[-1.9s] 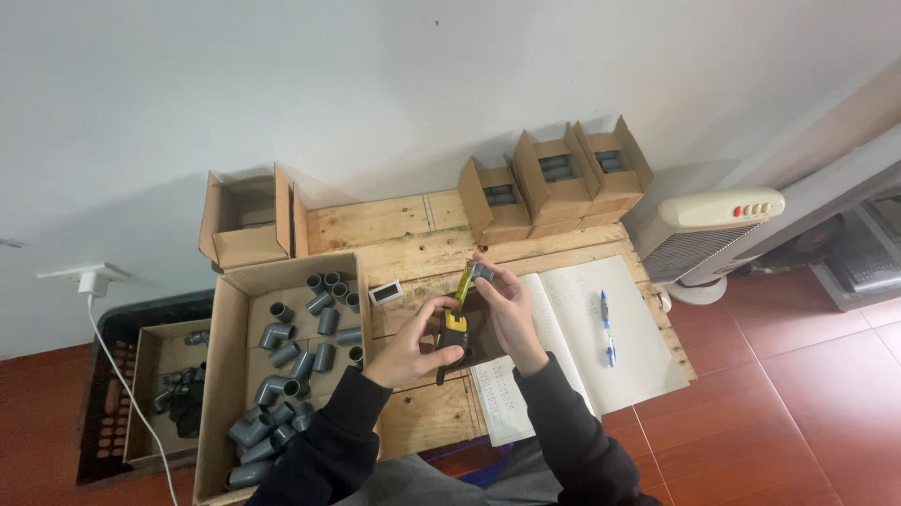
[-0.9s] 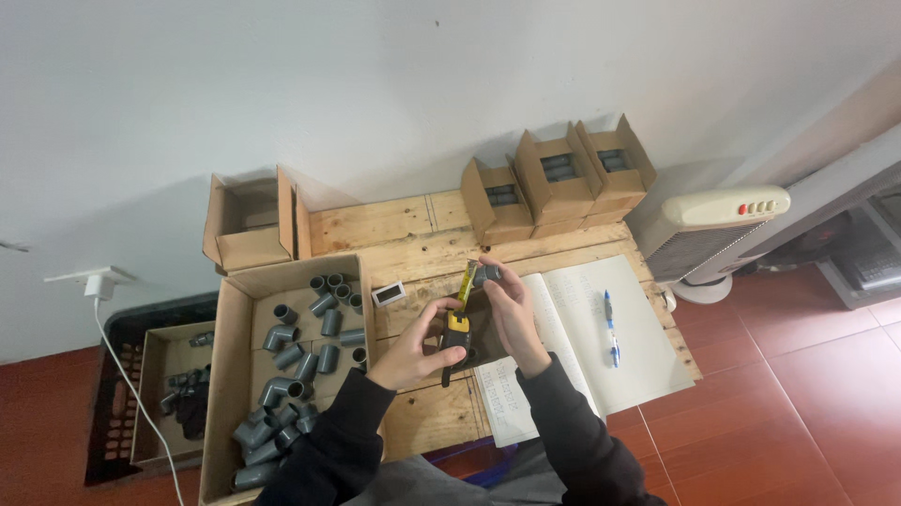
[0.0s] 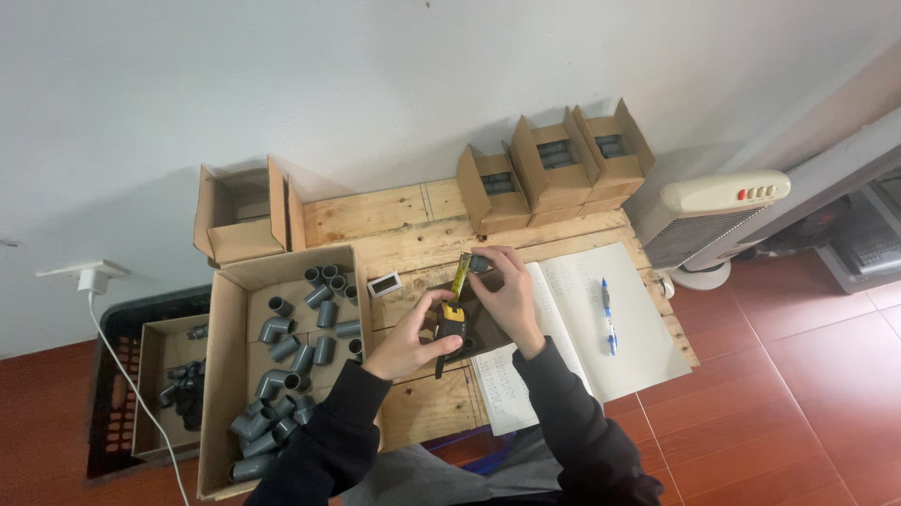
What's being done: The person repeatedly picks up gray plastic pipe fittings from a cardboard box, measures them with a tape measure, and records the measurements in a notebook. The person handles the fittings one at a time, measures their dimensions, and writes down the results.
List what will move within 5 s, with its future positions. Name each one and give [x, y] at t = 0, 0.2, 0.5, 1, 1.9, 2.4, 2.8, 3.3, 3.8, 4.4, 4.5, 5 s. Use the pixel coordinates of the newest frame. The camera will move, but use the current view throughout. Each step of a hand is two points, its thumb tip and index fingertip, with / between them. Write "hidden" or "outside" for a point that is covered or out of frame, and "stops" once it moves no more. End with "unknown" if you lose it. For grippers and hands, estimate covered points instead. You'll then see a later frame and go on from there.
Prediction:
yellow and black tape measure: [450, 326] [451, 325] [451, 325] [451, 326] [415, 321] [419, 345] hidden hidden hidden hidden hidden hidden
gray plastic pipe fitting: [480, 263] [481, 263] [480, 264] [480, 264] [480, 267] [467, 291] [470, 306] [476, 317] [482, 333] stops
left hand: [463, 340]/[454, 298] [464, 342]/[454, 298] [464, 340]/[454, 297] [466, 341]/[456, 297] [431, 338]/[408, 308] [437, 378]/[411, 318] [451, 388]/[448, 300] [451, 376]/[448, 312] stops
right hand: [470, 276]/[473, 250] [470, 277]/[473, 251] [470, 277]/[473, 251] [470, 277]/[474, 252] [475, 276]/[477, 253] [472, 297]/[465, 277] [477, 310]/[472, 296] [475, 327]/[482, 322] [477, 335]/[481, 327] [482, 328]/[484, 327] [485, 325]/[484, 324] [599, 295]/[609, 269]

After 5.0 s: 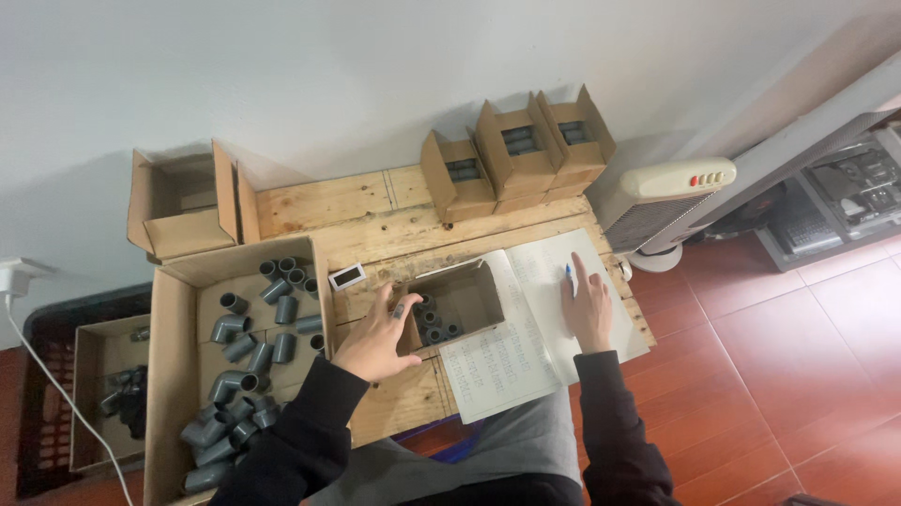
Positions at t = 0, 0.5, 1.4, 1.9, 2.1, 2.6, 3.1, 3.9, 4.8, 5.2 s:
blue and white pen: [572, 285] [566, 285] [583, 279] [583, 278] [582, 279] [583, 280] [557, 284] stops
gray plastic pipe fitting: hidden hidden hidden hidden hidden hidden hidden hidden [278, 388] [401, 316]
left hand: [418, 362]/[418, 303] [418, 361]/[419, 302] [419, 364]/[419, 302] [421, 361]/[418, 302] [421, 362]/[418, 302] [419, 362]/[417, 303] [419, 363]/[417, 303] [269, 358]/[268, 331] [284, 400]/[262, 371] [406, 342]/[387, 312]
right hand: [566, 281]/[575, 256] [567, 276]/[570, 260] [561, 272]/[560, 271] [562, 272]/[559, 271] [560, 273]/[559, 273] [564, 275]/[560, 276] [588, 285]/[567, 271] [578, 281]/[558, 269] [460, 315]/[442, 306] [394, 339]/[398, 304]

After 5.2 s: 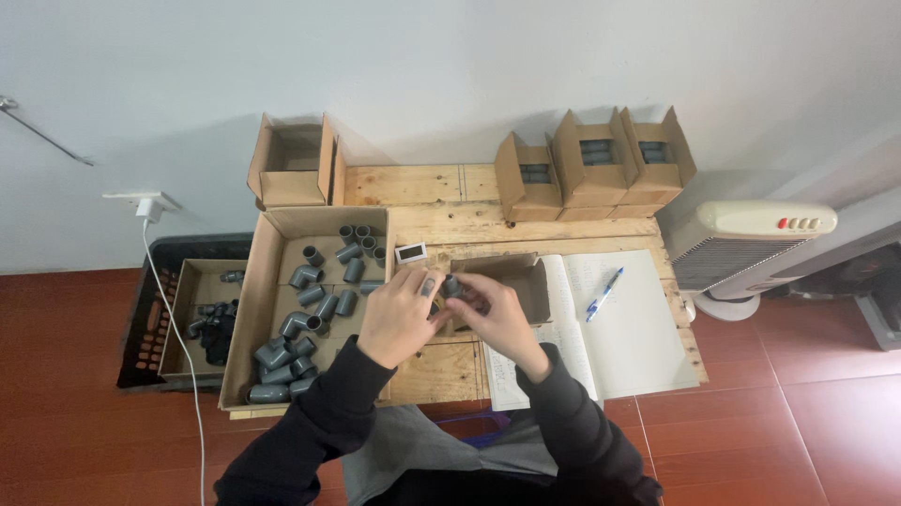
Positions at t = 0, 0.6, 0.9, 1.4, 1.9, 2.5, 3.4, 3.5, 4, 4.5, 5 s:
yellow and black tape measure: [435, 308] [439, 276] [442, 261] [457, 278] [457, 279] [456, 280] [465, 280] [465, 280] [464, 280] [467, 279] [469, 285]
gray plastic pipe fitting: [452, 287] [498, 234] [501, 239] [497, 238] [497, 237] [497, 238] [496, 232] stops
left hand: [451, 312]/[440, 280] [434, 323]/[426, 299] [454, 285]/[441, 243] [459, 297]/[470, 259] [460, 299]/[470, 260] [460, 299]/[471, 260] [469, 304]/[474, 256] [469, 303]/[475, 255] [468, 304]/[474, 257] [472, 307]/[475, 254] [473, 315]/[479, 262]
right hand: [442, 305]/[451, 276] [491, 243]/[501, 227] [493, 250]/[500, 227] [489, 250]/[497, 228] [487, 250]/[496, 227] [488, 250]/[497, 227] [490, 241]/[495, 221] [490, 241]/[496, 221] [490, 241]/[495, 223] [495, 237]/[497, 215] [512, 225]/[501, 218]

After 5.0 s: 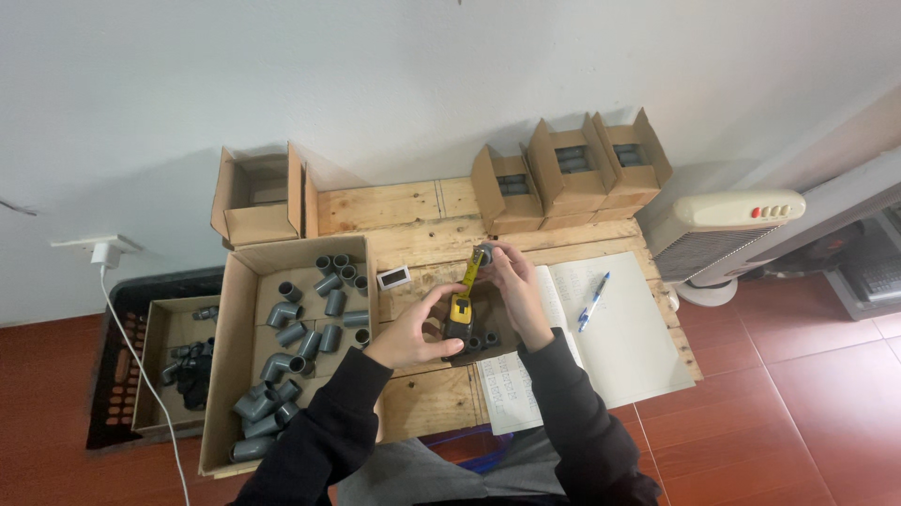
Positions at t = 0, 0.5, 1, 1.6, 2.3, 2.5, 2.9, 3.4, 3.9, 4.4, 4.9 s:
right hand: [496, 248]/[484, 241] [497, 250]/[484, 244] [497, 250]/[484, 244] [489, 256]/[493, 243] [474, 269]/[490, 237] [474, 270]/[489, 237] [474, 270]/[490, 237] [479, 265]/[492, 239] [479, 269]/[488, 233] stops

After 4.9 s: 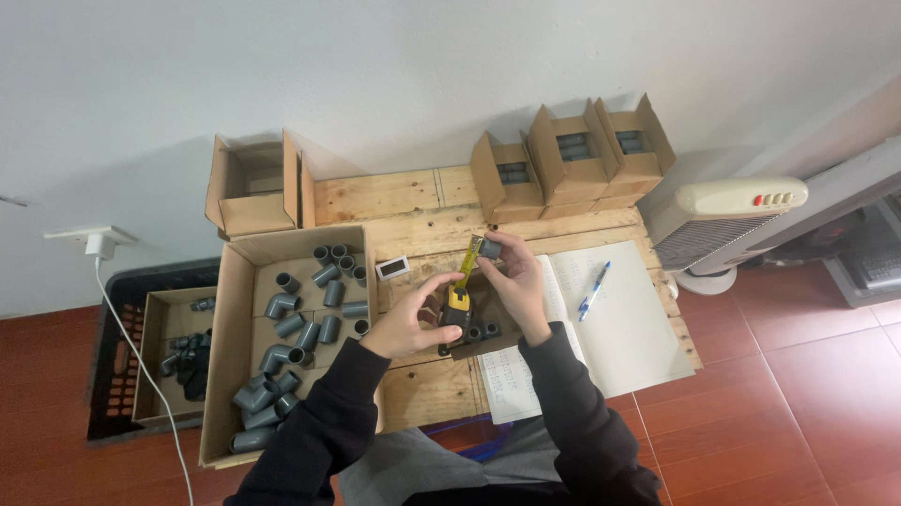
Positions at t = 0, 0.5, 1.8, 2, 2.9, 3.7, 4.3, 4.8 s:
yellow and black tape measure: [456, 311] [454, 311] [428, 291] [410, 282] hidden hidden hidden hidden
blue and white pen: [594, 290] [594, 290] [594, 290] [594, 290] [594, 290] [594, 290] [595, 291] [615, 292]
gray plastic pipe fitting: [490, 249] [489, 250] [494, 251] [498, 254] [494, 297] [485, 310] stops
left hand: [465, 334]/[464, 270] [465, 333]/[463, 270] [438, 304]/[444, 259] [429, 295]/[418, 260] [447, 364]/[434, 262] [454, 358]/[459, 271] [451, 352]/[455, 269] [451, 352]/[454, 265]
right hand: [473, 262]/[487, 234] [474, 261]/[487, 235] [481, 259]/[489, 233] [489, 264]/[495, 239] [492, 299]/[499, 292] [485, 305]/[484, 303] [591, 277]/[611, 258] [617, 295]/[616, 269]

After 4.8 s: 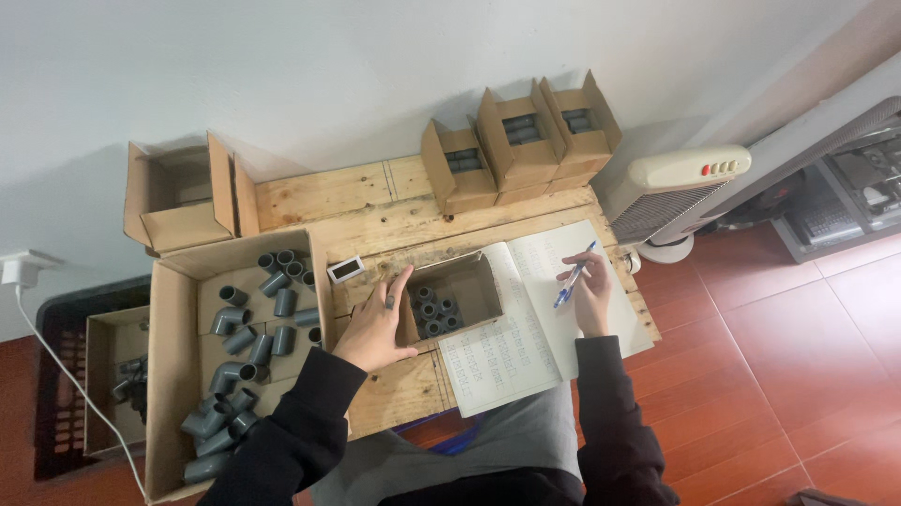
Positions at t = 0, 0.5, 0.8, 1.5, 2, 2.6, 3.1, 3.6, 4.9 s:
blue and white pen: [573, 275] [587, 271] [588, 269] [589, 269] [588, 269] [600, 272] [572, 291] [565, 317] [565, 317]
left hand: [413, 353]/[408, 264] [414, 350]/[409, 265] [415, 352]/[409, 266] [414, 351]/[410, 266] [415, 352]/[410, 266] [414, 352]/[409, 266] [416, 355]/[411, 269] [391, 361]/[383, 270] [323, 374]/[310, 365]
right hand: [576, 278]/[574, 253] [562, 265]/[559, 265] [562, 265]/[559, 266] [565, 265]/[561, 268] [563, 265]/[561, 271] [575, 262]/[574, 261] [592, 282]/[574, 271] [577, 285]/[562, 268] [492, 300]/[472, 295]

